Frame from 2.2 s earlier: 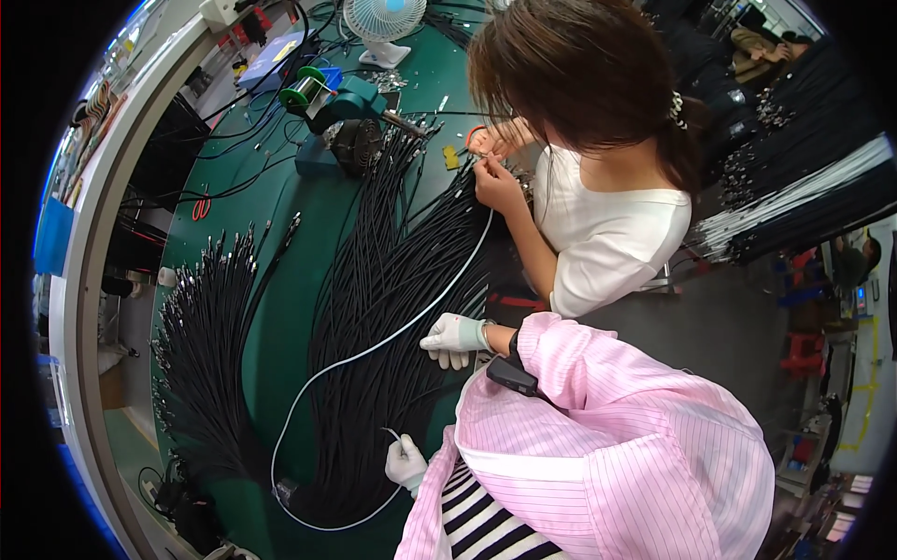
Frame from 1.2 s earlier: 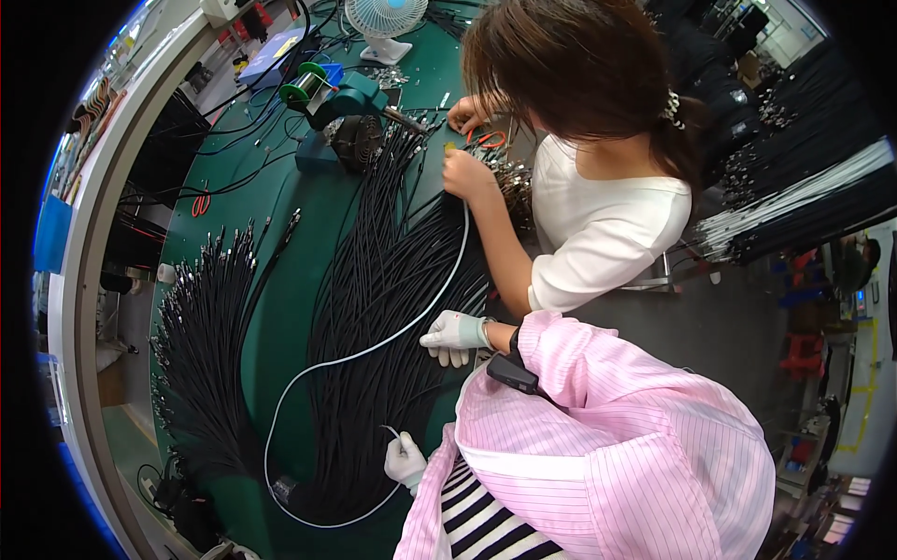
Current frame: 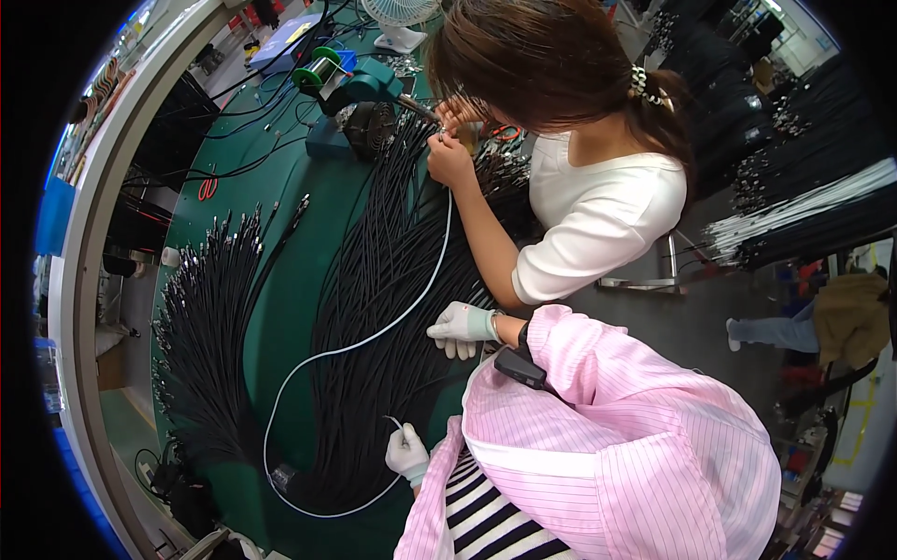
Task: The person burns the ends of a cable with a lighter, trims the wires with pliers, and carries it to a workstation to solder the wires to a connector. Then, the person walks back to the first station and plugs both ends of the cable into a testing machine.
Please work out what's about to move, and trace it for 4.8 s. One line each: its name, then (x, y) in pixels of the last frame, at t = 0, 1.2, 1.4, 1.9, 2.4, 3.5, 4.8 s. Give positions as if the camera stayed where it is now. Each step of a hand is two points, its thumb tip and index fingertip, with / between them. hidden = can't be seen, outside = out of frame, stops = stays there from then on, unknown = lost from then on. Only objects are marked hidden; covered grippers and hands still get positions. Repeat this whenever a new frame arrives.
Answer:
light blue-white cable with connector ends: (310, 360) (308, 360) (309, 359) (308, 359) (307, 359) (284, 381) (259, 429)
left hand: (406, 424)/(409, 435) (406, 425)/(411, 438) (407, 425)/(410, 438) (407, 425)/(411, 438) (406, 424)/(410, 438) (396, 424)/(404, 429) (339, 469)/(374, 456)

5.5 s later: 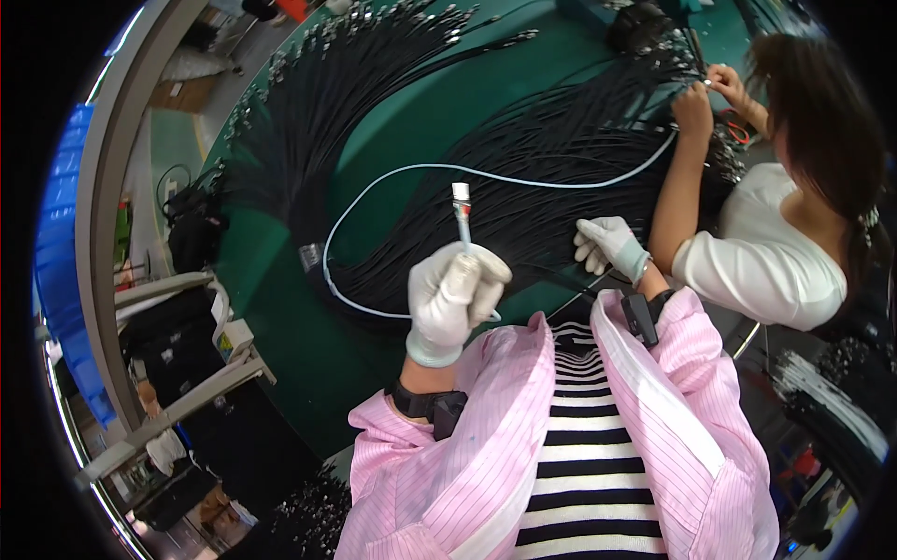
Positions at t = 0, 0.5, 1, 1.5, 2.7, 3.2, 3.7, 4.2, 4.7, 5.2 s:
light blue-white cable with connector ends: (399, 169) (433, 162) (446, 168) (426, 168) stops
left hand: (461, 257)/(497, 269) (442, 199)/(457, 198) (442, 177)/(436, 171) (481, 174)/(477, 161) stops

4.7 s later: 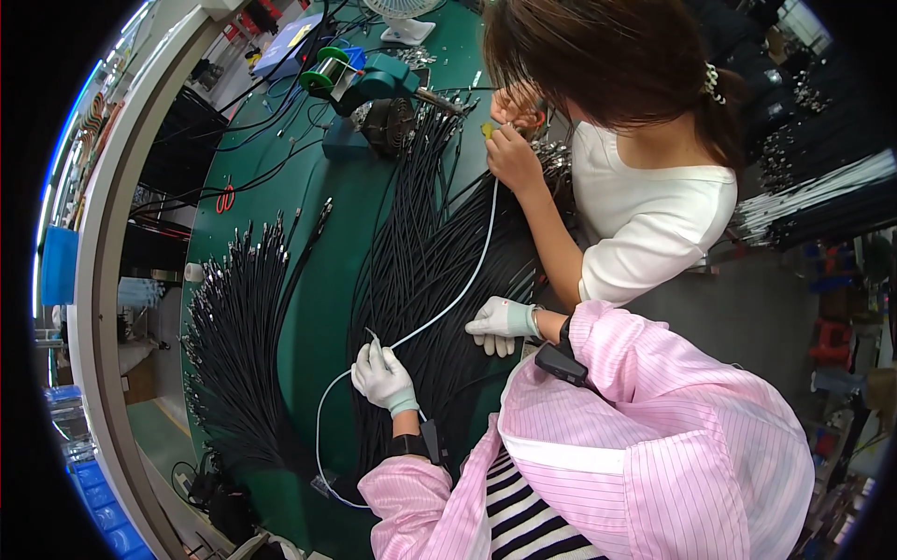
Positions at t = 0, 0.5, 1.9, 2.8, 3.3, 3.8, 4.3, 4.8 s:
light blue-white cable with connector ends: (345, 374) (345, 375) (341, 385) (351, 380) (358, 375) (368, 372) (361, 377) (358, 377)
left hand: (384, 348)/(373, 342) (383, 348)/(372, 340) (343, 418)/(345, 406) (349, 396)/(338, 384) (363, 381)/(343, 372) (371, 371)/(358, 364) (390, 375)/(376, 370) (389, 375)/(377, 370)
right hand: (467, 330)/(483, 343) (465, 326)/(480, 342) (486, 350)/(496, 356) (482, 339)/(492, 345) (480, 331)/(486, 342) stops

